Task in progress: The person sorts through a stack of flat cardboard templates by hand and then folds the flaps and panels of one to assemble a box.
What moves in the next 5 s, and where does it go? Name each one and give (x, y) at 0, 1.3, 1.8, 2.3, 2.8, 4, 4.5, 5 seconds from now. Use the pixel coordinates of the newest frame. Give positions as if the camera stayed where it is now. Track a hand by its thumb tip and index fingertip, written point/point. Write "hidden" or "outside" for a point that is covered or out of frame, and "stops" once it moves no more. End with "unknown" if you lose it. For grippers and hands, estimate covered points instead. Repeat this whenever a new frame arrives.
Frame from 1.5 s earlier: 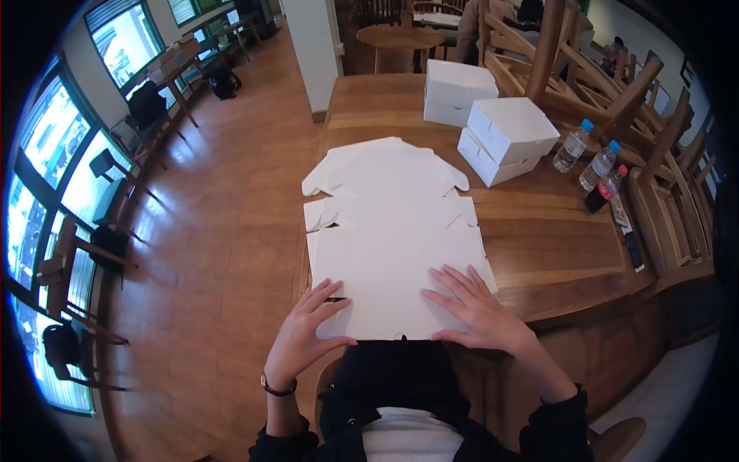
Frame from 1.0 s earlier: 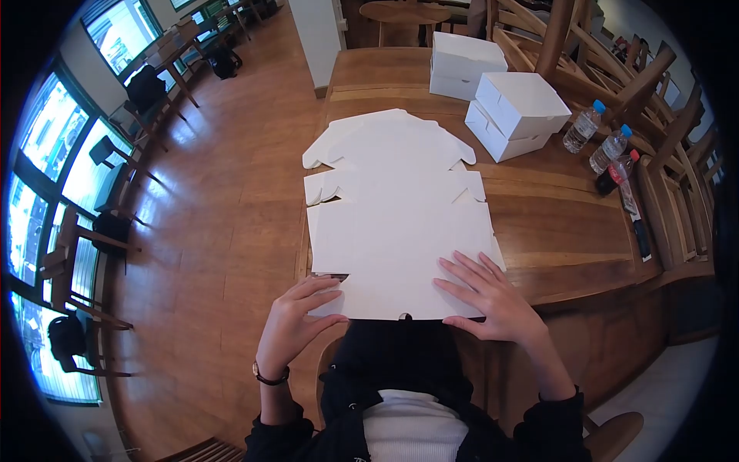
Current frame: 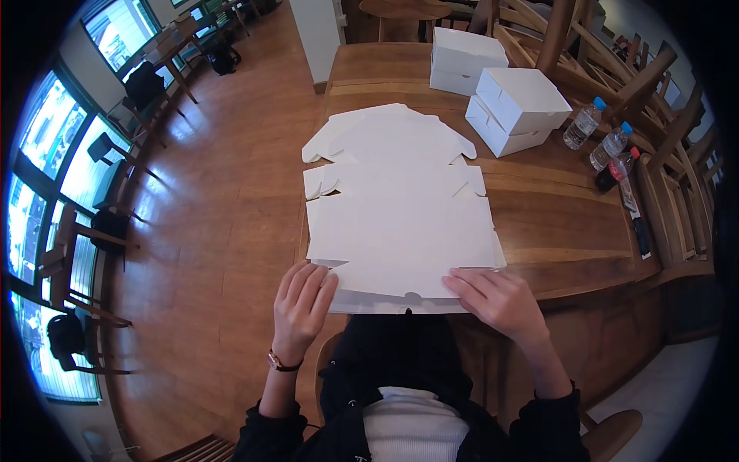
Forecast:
white cardboard box template: (400, 208) (387, 220) (404, 224) (403, 206) (403, 206) (406, 223) stops
left hand: (332, 289)/(330, 275) (349, 278)/(314, 238) (323, 283)/(320, 249) (424, 314)/(409, 272) (430, 301)/(422, 261) (400, 332)/(400, 319) (388, 340)/(396, 327) (391, 325)/(388, 302)
right hand: (465, 294)/(452, 278) (425, 338)/(456, 267) (437, 315)/(426, 302) (405, 252)/(412, 227) (430, 262)/(423, 226) (431, 346)/(427, 328) (427, 332)/(413, 311) (395, 310)/(390, 267)

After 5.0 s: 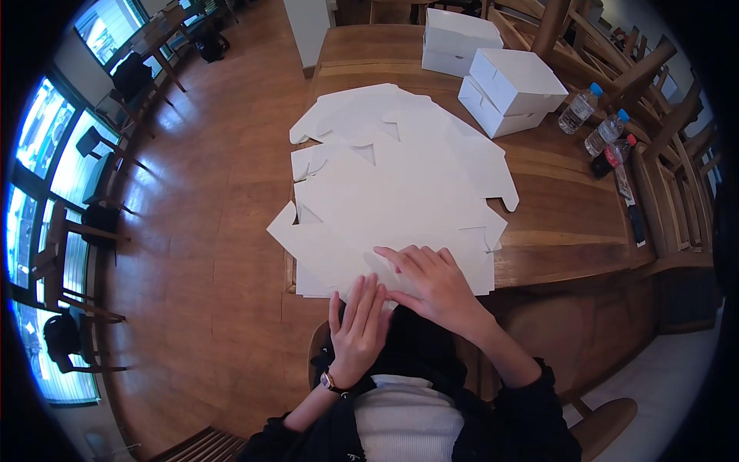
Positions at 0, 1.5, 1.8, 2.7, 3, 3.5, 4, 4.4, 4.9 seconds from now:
white cardboard box template: (395, 208) (391, 179) (409, 163) (383, 194) (392, 187) (393, 194) (372, 235) (346, 261) (347, 264)
left hand: (383, 310)/(380, 286) (407, 270)/(399, 225) (441, 238)/(435, 189) (440, 258)/(409, 204) (434, 259)/(411, 209) (382, 237)/(327, 207) (352, 285)/(340, 259) (325, 323)/(320, 299) (298, 296)/(309, 269)
right hand: (388, 294)/(381, 249) (478, 233)/(474, 228) (481, 190)/(475, 184) (449, 242)/(443, 209) (451, 232)/(469, 180) (452, 232)/(470, 184) (434, 320)/(400, 303) (408, 395)/(372, 303) (402, 278)/(395, 247)

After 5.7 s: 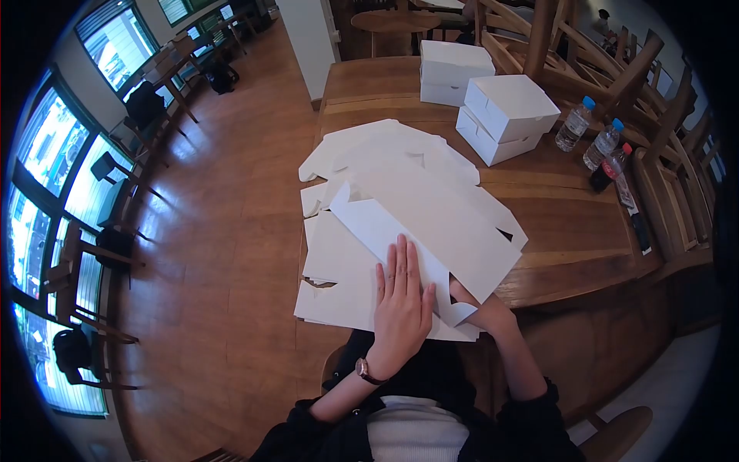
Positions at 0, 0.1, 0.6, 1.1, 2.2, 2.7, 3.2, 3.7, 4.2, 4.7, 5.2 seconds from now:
white cardboard box template: (421, 231) (421, 231) (420, 227) (423, 227) (384, 246) (354, 289) (352, 291) (353, 289) stops
left hand: (429, 287)/(406, 245) (431, 285)/(402, 245) (434, 280)/(401, 247) (440, 287)/(386, 239) (291, 275)/(315, 238) (228, 323)/(251, 303) (237, 324)/(254, 303) (241, 320)/(262, 302) (240, 314)/(262, 295) (239, 313)/(259, 295) (237, 320)/(254, 298)
right hand: (444, 288)/(443, 279) (445, 284)/(444, 274) (477, 300)/(472, 279) (482, 276)/(486, 254) (419, 345)/(407, 318) (446, 241)/(463, 204) (449, 219)/(445, 198) (441, 229)/(435, 209) (447, 208)/(427, 204) (417, 208)/(401, 188) (424, 200)/(410, 173)

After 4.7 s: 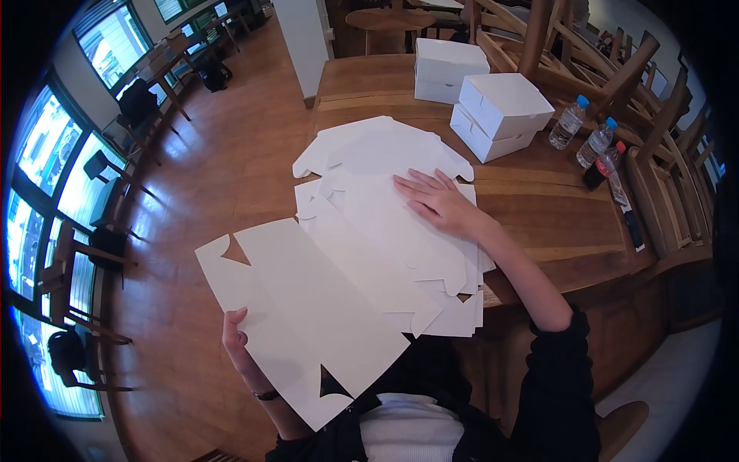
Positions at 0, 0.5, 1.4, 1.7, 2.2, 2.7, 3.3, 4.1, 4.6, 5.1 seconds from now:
white cardboard box template: (344, 283) (346, 281) (415, 224) (408, 229) (407, 227) (406, 226) (408, 222) (407, 216) stops
left hand: (234, 310)/(254, 291) (232, 318)/(249, 295) (293, 257)/(269, 225) (350, 322)/(348, 290) (334, 279)/(322, 264) (348, 311)/(331, 277) (349, 309)/(344, 287) (410, 295)/(403, 265) (446, 308)/(456, 281) (464, 282)/(455, 249)
right hand: (412, 204)/(395, 185) (419, 196)/(405, 169) (522, 210)/(529, 178) (462, 259)/(462, 215) (414, 319)/(402, 272) (409, 303)/(400, 279) (384, 241)/(388, 221) (463, 298)/(457, 258) (449, 231)/(457, 230) (454, 225)/(446, 199)

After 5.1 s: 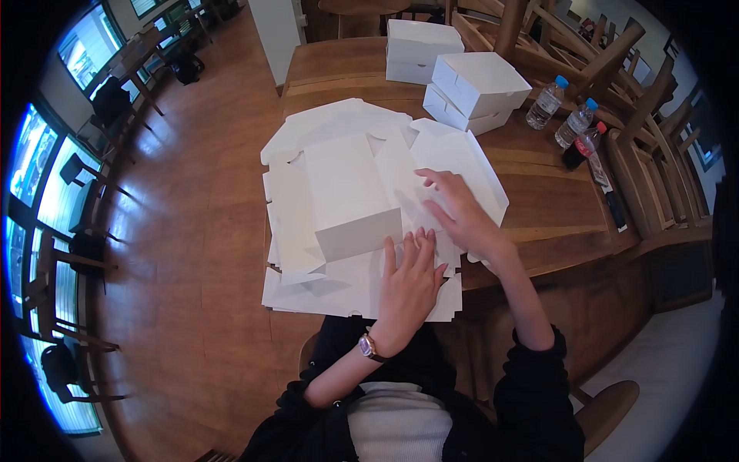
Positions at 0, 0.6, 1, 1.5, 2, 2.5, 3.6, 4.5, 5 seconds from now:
white cardboard box template: (381, 196) (375, 199) (366, 198) (366, 199) (368, 205) (381, 241) (371, 217) stops
left hand: (441, 265)/(430, 231) (421, 289)/(421, 255) (425, 290)/(425, 252) (437, 274)/(428, 243) (426, 303)/(386, 239) (337, 293)/(349, 297) (313, 319)/(310, 303) (328, 317)/(312, 279) (341, 307)/(330, 275)
right hand: (428, 206)/(419, 179) (469, 263)/(451, 251) (441, 234)/(442, 201) (445, 225)/(470, 184) (489, 216)/(477, 192) (463, 241)/(466, 210) (348, 304)/(336, 290) (351, 302)/(328, 251) (391, 289)/(383, 262)

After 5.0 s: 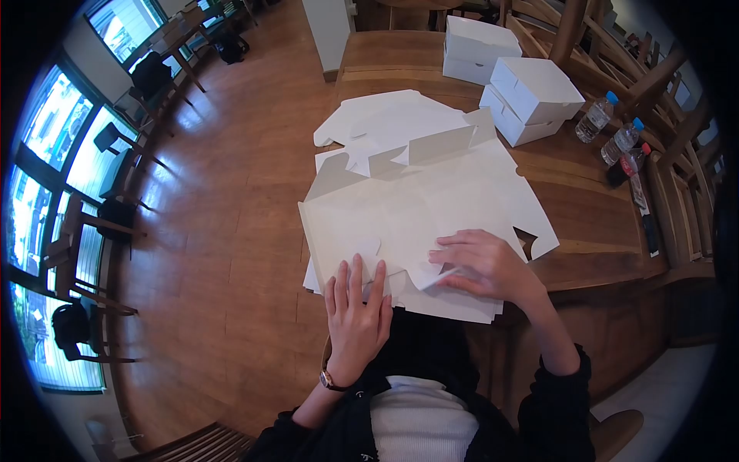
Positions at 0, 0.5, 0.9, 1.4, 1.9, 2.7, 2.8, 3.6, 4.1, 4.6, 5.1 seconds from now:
left hand: (385, 298)/(379, 264) (416, 299)/(420, 261) stops
right hand: (439, 284)/(435, 256) (412, 226)/(414, 209) (469, 282)/(462, 221) (492, 282)/(489, 237) (481, 230)/(497, 227) (441, 203)/(442, 169) (435, 212)/(434, 176) (529, 249)/(517, 230) (507, 228)/(518, 182) (509, 220)/(524, 186) (493, 292)/(497, 289)

